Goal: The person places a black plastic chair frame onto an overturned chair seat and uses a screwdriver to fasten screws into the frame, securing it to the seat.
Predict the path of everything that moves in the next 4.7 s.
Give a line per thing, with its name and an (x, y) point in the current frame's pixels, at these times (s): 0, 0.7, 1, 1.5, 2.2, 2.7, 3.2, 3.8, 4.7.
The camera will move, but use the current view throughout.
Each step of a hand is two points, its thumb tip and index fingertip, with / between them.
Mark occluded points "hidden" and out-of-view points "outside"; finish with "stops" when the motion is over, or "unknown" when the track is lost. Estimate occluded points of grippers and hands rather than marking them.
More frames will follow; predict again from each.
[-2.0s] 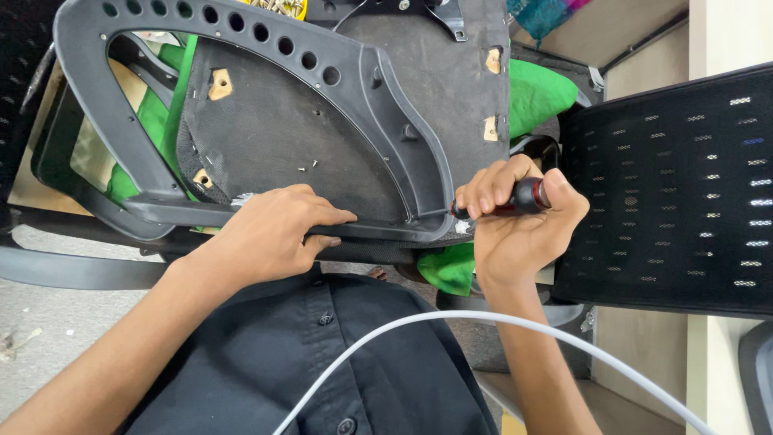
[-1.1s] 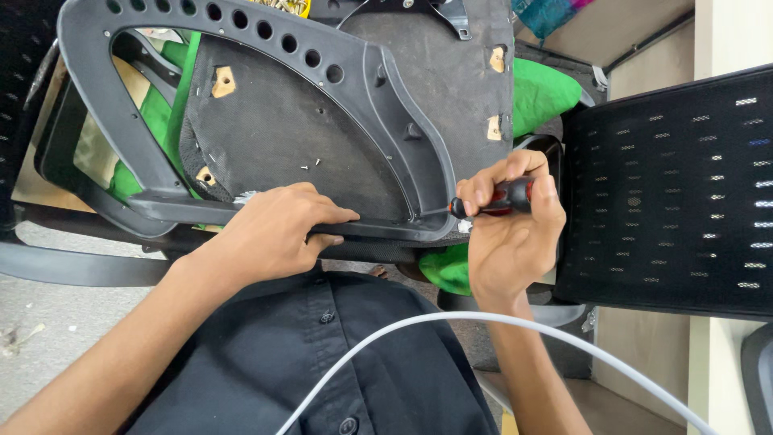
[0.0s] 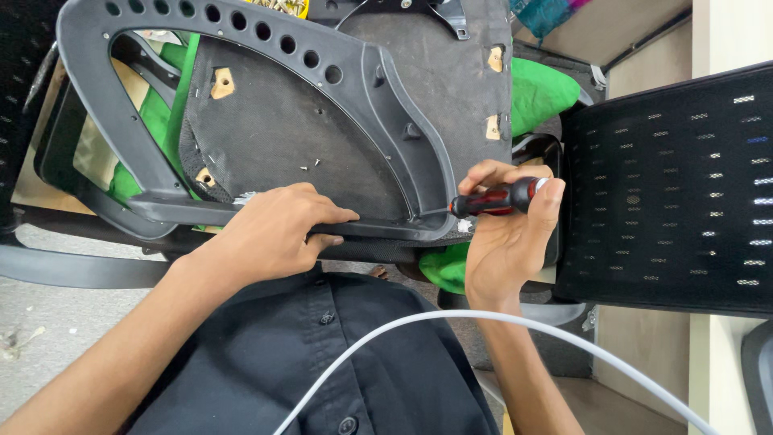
right hand: (565, 187)/(511, 182) (566, 179)/(519, 166) (556, 175)/(532, 166) (521, 192)/(515, 179) (512, 181)/(515, 172) (521, 196)/(510, 179) (508, 188)/(510, 175) (528, 206)/(525, 180) (544, 201)/(538, 185)

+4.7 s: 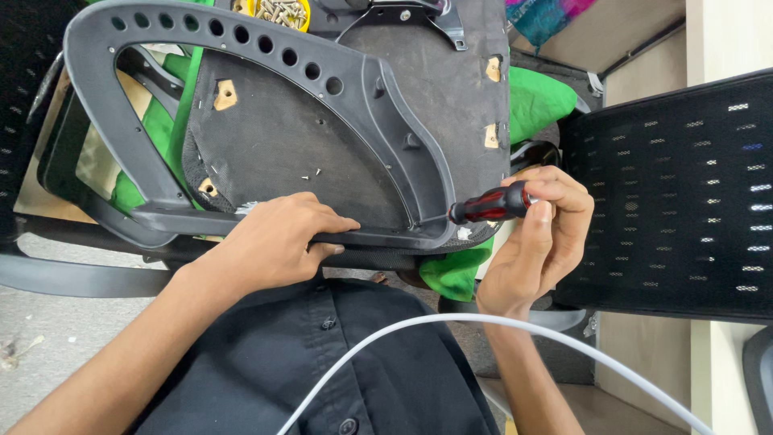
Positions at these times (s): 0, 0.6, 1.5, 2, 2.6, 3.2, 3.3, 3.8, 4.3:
right hand: (540, 205)/(533, 188) (528, 205)/(527, 191) (511, 197)/(519, 188) (523, 213)/(518, 194) (547, 208)/(526, 184) (502, 191)/(519, 180) (512, 196)/(533, 176) (500, 194)/(536, 180) (523, 213)/(559, 168)

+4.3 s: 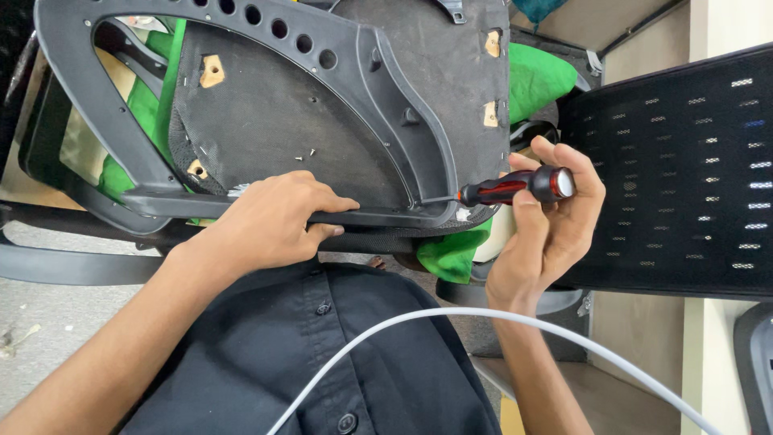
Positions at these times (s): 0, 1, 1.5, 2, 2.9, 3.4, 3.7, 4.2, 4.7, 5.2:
red and black screwdriver: (498, 191) (504, 193) (492, 188) (484, 182) (478, 183) (478, 183) (486, 181) (482, 181) (479, 185) (494, 175)
left hand: (335, 234)/(350, 206) (409, 174)/(401, 182) (406, 174)/(404, 182) (407, 173)/(405, 180) (406, 171)/(405, 181) (406, 172)/(405, 182) (405, 172)/(404, 180) (405, 172)/(405, 179) (405, 172)/(402, 178) (404, 174)/(392, 182)
right hand: (525, 194)/(564, 147) (524, 211)/(547, 159) (493, 187)/(570, 145) (487, 183)/(530, 141) (466, 183)/(509, 150) (473, 186)/(515, 142) (507, 197)/(554, 141) (491, 176)/(567, 122) (490, 177)/(531, 146) (521, 177)/(568, 138)

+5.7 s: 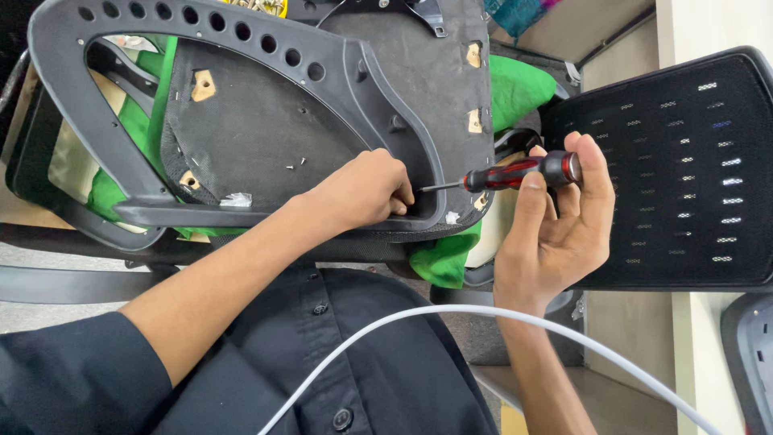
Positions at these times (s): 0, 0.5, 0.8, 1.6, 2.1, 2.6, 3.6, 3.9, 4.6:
red and black screwdriver: (504, 176) (501, 182) (499, 182) (487, 177) stops
left hand: (393, 203)/(409, 195) (402, 214)/(408, 209) (401, 217)/(404, 213) (403, 214)/(403, 211) (423, 224)/(407, 206) (423, 228)/(413, 216) (420, 223)/(404, 207) (418, 218)/(406, 210) (414, 221)/(406, 200)
right hand: (535, 178)/(583, 147) (529, 183)/(573, 151) (527, 182)/(569, 151) (505, 175)/(546, 147) (502, 175)/(540, 146) stops

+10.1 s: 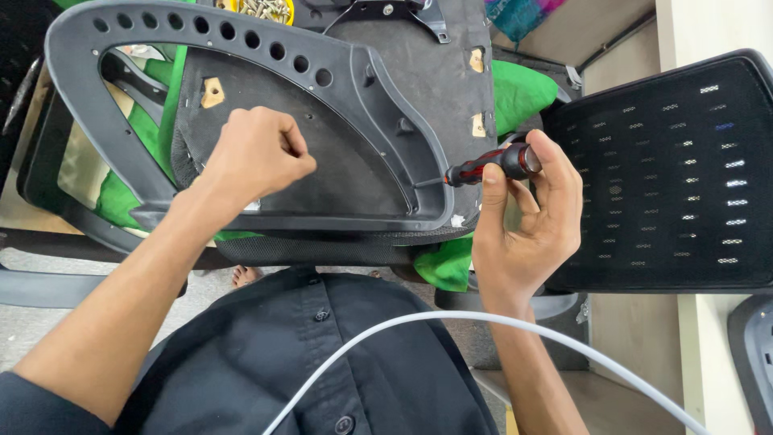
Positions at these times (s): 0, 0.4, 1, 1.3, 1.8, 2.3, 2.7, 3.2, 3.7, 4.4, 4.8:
red and black screwdriver: (477, 169) (477, 155) (446, 128) (443, 126) (432, 121) (431, 127) (433, 131) (434, 122) (436, 119) (430, 121) (429, 118)
left hand: (309, 160)/(299, 154) (285, 160)/(289, 148) (361, 169)/(365, 162) (373, 167)/(385, 159) (373, 161)/(385, 164) (375, 152)/(385, 164) (376, 152)/(385, 162) (377, 153)/(388, 164) stops
right hand: (494, 167)/(530, 141) (493, 155)/(541, 128) (461, 117)/(498, 86) (457, 116)/(490, 85) (446, 118)/(467, 75) (467, 94)/(453, 91) (482, 91)/(456, 112) (485, 89)/(468, 85) (491, 82)/(455, 81) (427, 116)/(461, 75) (432, 106)/(455, 80)

